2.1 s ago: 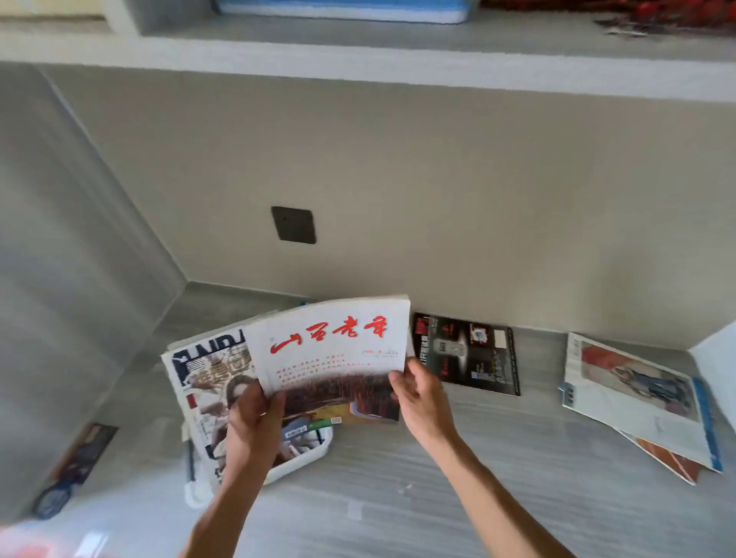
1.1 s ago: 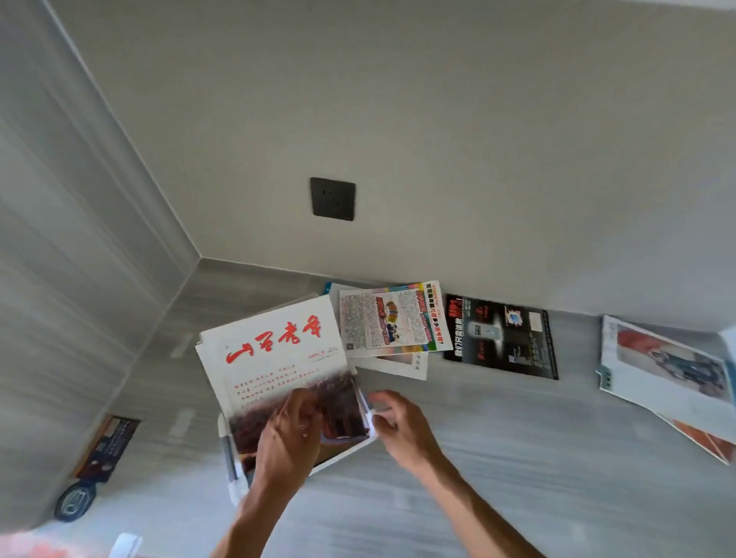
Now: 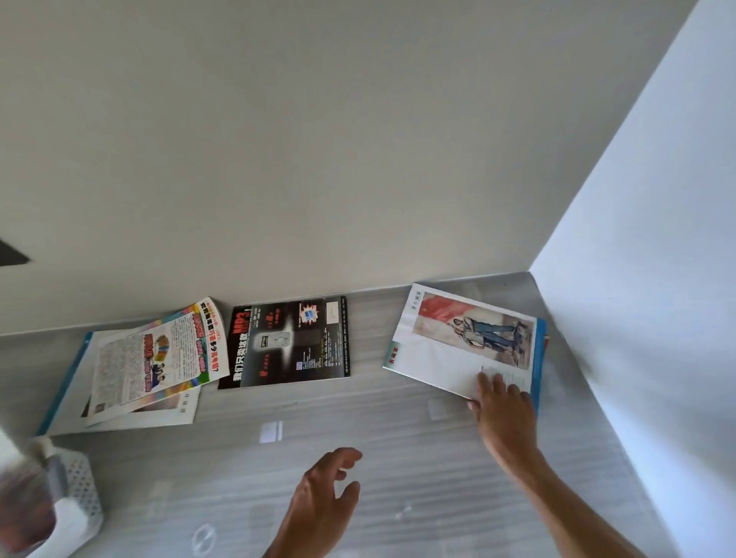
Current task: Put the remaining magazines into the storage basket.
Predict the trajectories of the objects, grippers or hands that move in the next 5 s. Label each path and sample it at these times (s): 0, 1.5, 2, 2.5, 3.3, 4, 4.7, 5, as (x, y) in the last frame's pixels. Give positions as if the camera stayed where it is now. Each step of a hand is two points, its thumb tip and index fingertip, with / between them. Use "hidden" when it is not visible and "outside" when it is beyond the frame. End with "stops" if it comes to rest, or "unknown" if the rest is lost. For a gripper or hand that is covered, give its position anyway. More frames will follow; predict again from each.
white magazine with purple night scene cover: (466, 347) outside outside outside outside stops
magazine with orange field cover and blue-orange back: (545, 342) (545, 342) (545, 342) (545, 342) (459, 341) (405, 395) (384, 450) (372, 450)
left hand: (355, 478)/(363, 450) outside outside outside (352, 459)/(350, 413) (352, 456)/(348, 437) (292, 504)/(297, 490) outside/(349, 491)
right hand: (478, 421)/(488, 388) outside outside (11, 544)/(13, 507) (482, 416)/(484, 383) (425, 411)/(419, 418) (411, 477)/(422, 461) (388, 482)/(398, 482)

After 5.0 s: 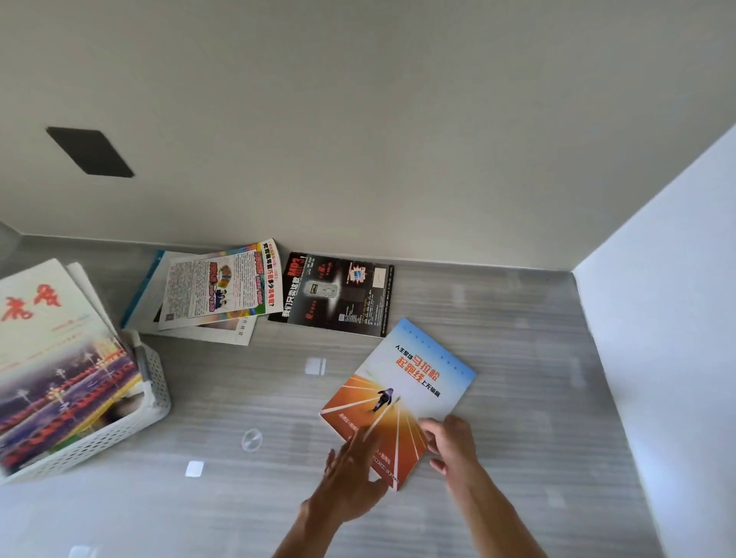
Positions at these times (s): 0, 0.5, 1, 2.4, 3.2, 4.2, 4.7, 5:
magazine with orange field cover and blue-orange back: (398, 400) (387, 399) (306, 420) (13, 380) (13, 380) (13, 380) (13, 380) hidden
magazine with red cloud cover and colorful back: (221, 284) (221, 284) (221, 284) (228, 282) (250, 417) (216, 405) (18, 361) outside
left hand: (389, 477)/(387, 422) (395, 461)/(375, 410) (274, 447)/(279, 426) (107, 401)/(120, 386) (248, 465)/(246, 407) (179, 432)/(187, 402) outside outside
right hand: (420, 422)/(428, 424) (388, 420)/(392, 413) (364, 441)/(366, 373) (220, 326)/(223, 287) (297, 468)/(310, 450) (252, 423)/(251, 409) (82, 349)/(81, 340) (93, 381)/(95, 366)

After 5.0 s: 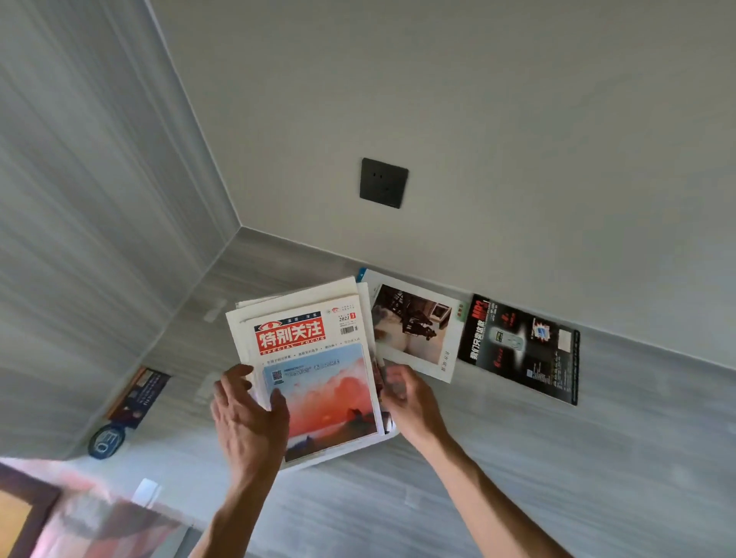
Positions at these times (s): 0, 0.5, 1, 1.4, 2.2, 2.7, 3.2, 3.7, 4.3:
magazine with red cloud cover and colorful back: (319, 380) (348, 377) (348, 377) (348, 377) (348, 377) (348, 377) hidden hidden hidden
white magazine with green landscape cover: (412, 322) (429, 319) (431, 327) (445, 311) (572, 452) (523, 442) (340, 368) (295, 375) (427, 382)
magazine with woman on cover and black back: (520, 347) (520, 347) (520, 347) (520, 347) (520, 347) (520, 347) (520, 347) (520, 347) (548, 374)
left hand: (276, 397)/(256, 375) (421, 423)/(436, 410) (415, 438)/(431, 427) (419, 433)/(433, 413) (532, 431)/(532, 419) (450, 421)/(453, 406) (281, 367)/(283, 351) (361, 409)/(365, 391) (513, 440)/(522, 424)
right hand: (382, 392)/(381, 377) (470, 385)/(466, 369) (475, 388)/(471, 388) (512, 367)/(507, 351) (608, 475)/(603, 442) (549, 451)/(541, 442) (392, 358)/(379, 344) (470, 428)/(469, 412) (608, 414)/(639, 431)

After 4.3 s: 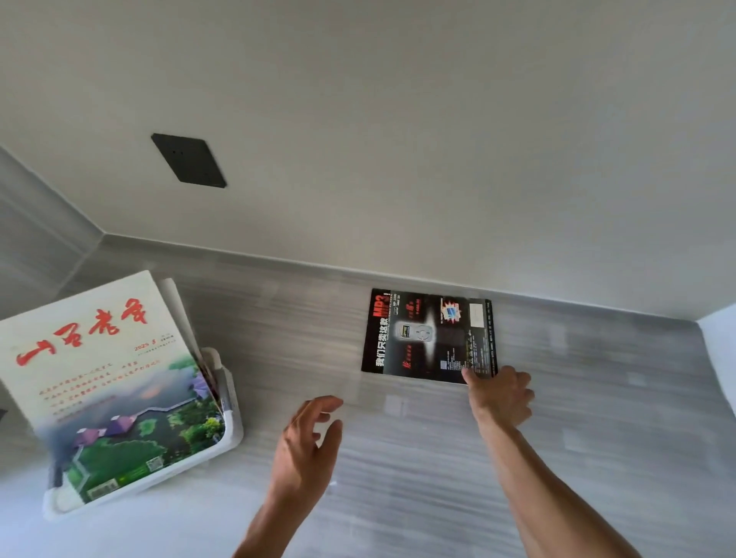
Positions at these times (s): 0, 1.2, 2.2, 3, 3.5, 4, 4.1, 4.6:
white magazine with green landscape cover: (115, 385) (115, 385) (115, 385) (115, 385) (115, 385) (115, 385) (115, 385) (397, 362)
magazine with woman on cover and black back: (429, 336) (412, 412) (381, 445) (130, 384) (199, 400) (366, 441) (376, 455) (391, 455)
white plastic storage basket: (149, 460) (149, 460) (149, 460) (145, 456) (194, 474) (351, 523) (361, 545) (375, 551)
left hand: (332, 425)/(340, 405) (359, 503)/(350, 464) (345, 468)/(346, 475) (61, 490)/(38, 437) (119, 502)/(97, 434) (291, 523)/(287, 450) (298, 517)/(311, 464) (359, 436)/(339, 405)
right hand: (465, 369)/(497, 380) (485, 484)/(493, 456) (368, 504)/(366, 466) (193, 478)/(186, 457) (242, 480)/(247, 477) outside/(395, 548) outside/(414, 553) (416, 439)/(434, 398)

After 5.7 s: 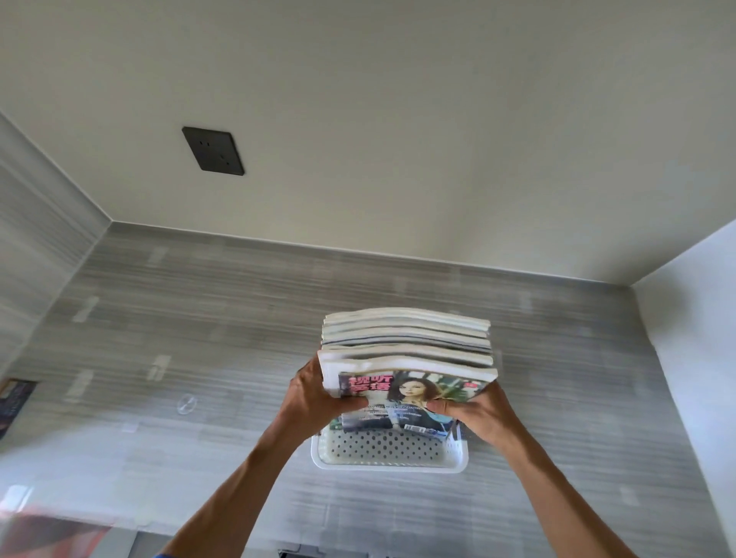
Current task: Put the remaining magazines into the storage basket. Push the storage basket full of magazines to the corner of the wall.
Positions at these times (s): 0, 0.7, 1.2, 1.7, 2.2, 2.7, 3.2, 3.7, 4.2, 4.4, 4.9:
white magazine with green landscape cover: (408, 365) (396, 325) (395, 326) hidden hidden hidden hidden hidden hidden hidden hidden
magazine with woman on cover and black back: (403, 403) (399, 397) (400, 397) (323, 373) (313, 368) (202, 368) (123, 358) (21, 358) outside outside (23, 371)
white plastic storage basket: (390, 446) (390, 446) (396, 449) (334, 417) (273, 411) (111, 406) outside outside outside outside outside
left hand: (367, 407)/(353, 368) (364, 403)/(343, 355) (332, 455)/(335, 398) (223, 376)/(194, 353) (233, 313)/(211, 314) (73, 336)/(53, 330) outside outside outside outside outside
right hand: (427, 413)/(433, 383) (421, 410)/(435, 369) (411, 463)/(408, 461) (335, 451)/(340, 424) (325, 441)/(320, 423) (223, 431)/(226, 417) (157, 416)/(158, 404) (21, 425)/(29, 409) (15, 402)/(44, 390) (13, 333)/(31, 299) outside

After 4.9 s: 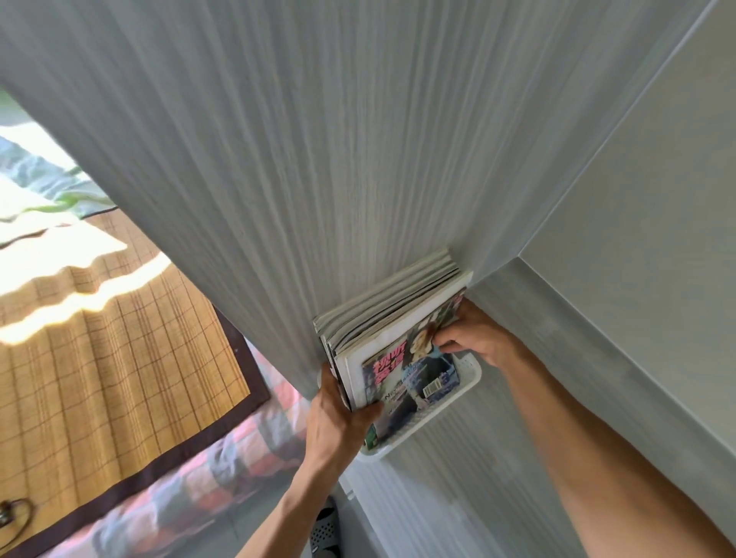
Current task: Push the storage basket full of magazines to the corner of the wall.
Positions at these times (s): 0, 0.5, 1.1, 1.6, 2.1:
magazine with woman on cover and black back: (412, 368) (408, 352) (405, 348) (413, 340) (405, 350)
left hand: (382, 410)/(348, 371) (375, 401)/(328, 365) (364, 383)/(340, 371) (364, 386)/(352, 370) (375, 388)/(362, 362)
right hand: (435, 348)/(429, 316) (436, 343)/(435, 300) (423, 380)/(435, 361) (379, 383)/(381, 363) (446, 319)/(439, 286)

